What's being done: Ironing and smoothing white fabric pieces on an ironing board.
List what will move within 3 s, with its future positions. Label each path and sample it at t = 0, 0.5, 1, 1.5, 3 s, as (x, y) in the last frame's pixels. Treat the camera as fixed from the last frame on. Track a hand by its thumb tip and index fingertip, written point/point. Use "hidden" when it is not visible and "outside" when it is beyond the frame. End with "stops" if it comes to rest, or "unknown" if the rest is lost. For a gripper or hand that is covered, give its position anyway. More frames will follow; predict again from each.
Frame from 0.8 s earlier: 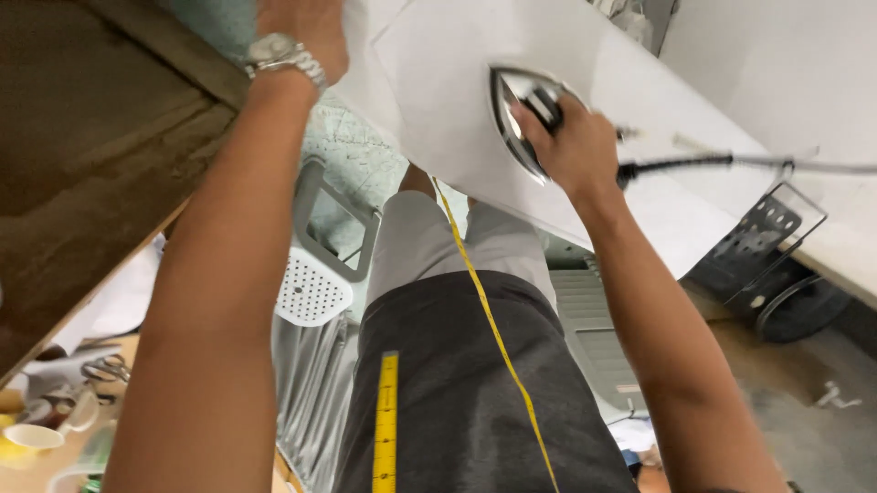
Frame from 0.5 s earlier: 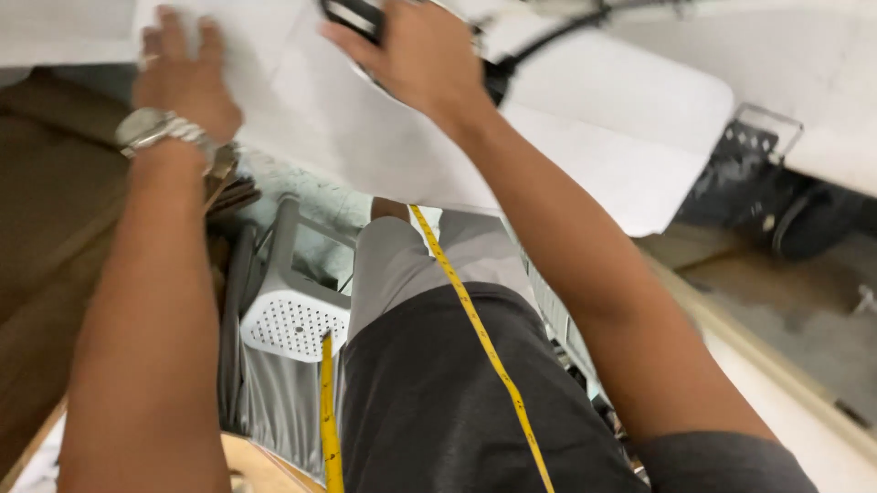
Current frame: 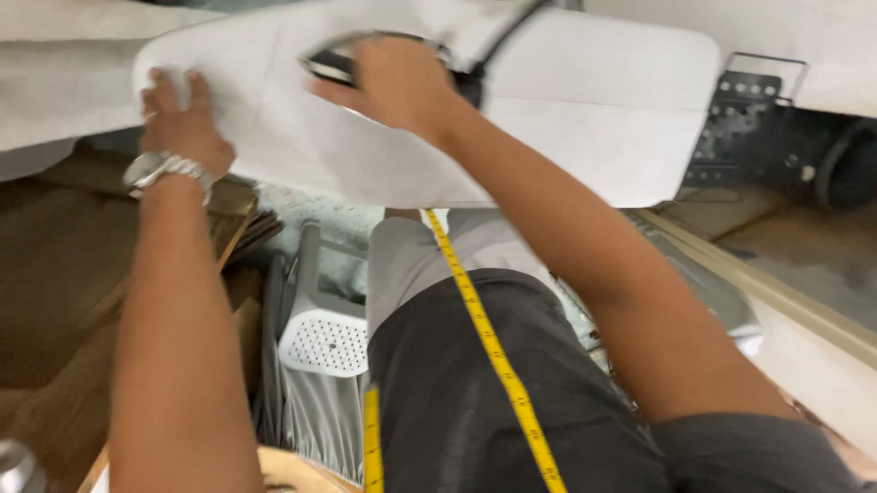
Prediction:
silver and black clothes iron: (391, 71) (459, 92) (574, 127) (587, 132) (555, 140)
left hand: (212, 147)/(192, 71) (203, 146)/(189, 68) (404, 136)/(365, 105) (378, 134)/(335, 106) (343, 126)/(311, 93)
right hand: (312, 87)/(365, 80) (393, 98)/(445, 103) (525, 166)/(562, 152) (540, 171)/(576, 152) (507, 164)/(535, 159)

